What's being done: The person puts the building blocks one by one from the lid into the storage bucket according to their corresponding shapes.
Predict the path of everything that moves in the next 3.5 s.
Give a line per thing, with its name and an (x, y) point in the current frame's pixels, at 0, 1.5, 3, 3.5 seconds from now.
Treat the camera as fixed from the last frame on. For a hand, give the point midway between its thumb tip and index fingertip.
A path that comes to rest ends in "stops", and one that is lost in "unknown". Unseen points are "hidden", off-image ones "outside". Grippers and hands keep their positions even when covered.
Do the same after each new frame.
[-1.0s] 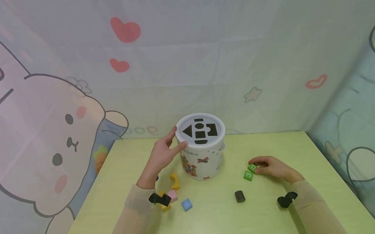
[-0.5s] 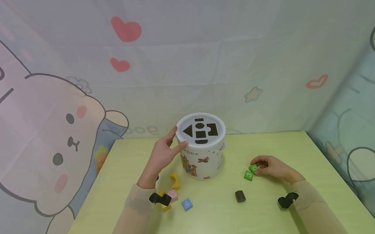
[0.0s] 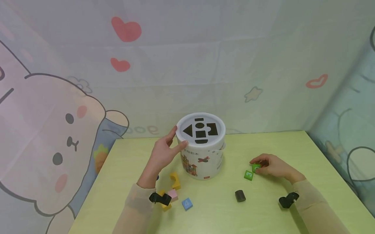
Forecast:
green square number block: (256, 168) (258, 166) (236, 125) (223, 119)
right hand: (247, 164) (252, 161) (233, 124) (222, 118)

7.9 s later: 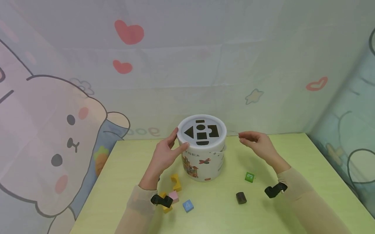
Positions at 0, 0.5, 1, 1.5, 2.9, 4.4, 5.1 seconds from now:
green square number block: (249, 177) (249, 177) (249, 177) (249, 176) (249, 177) (251, 172) (245, 139)
right hand: (235, 136) (243, 162) (243, 169) (243, 171) (242, 173) (246, 168) (241, 138)

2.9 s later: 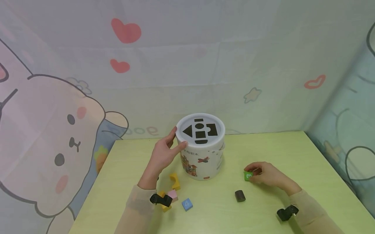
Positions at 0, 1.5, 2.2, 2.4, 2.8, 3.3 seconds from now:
green square number block: (248, 175) (250, 171) (244, 138) (240, 129) (228, 121) (212, 120)
right hand: (241, 171) (245, 166) (240, 136) (236, 129) (225, 121) (210, 120)

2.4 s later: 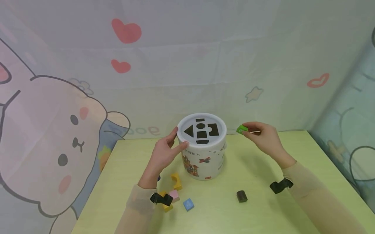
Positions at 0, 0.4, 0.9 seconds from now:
green square number block: (242, 129) (229, 121) (213, 120)
right hand: (238, 129) (227, 121) (211, 120)

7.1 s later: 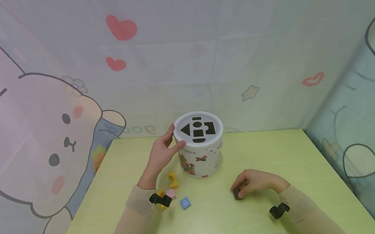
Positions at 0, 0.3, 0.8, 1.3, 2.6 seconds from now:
dark brown rounded block: (237, 194) (236, 194) (237, 194) (237, 193) (228, 151)
right hand: (231, 188) (231, 189) (231, 190) (231, 189) (223, 149)

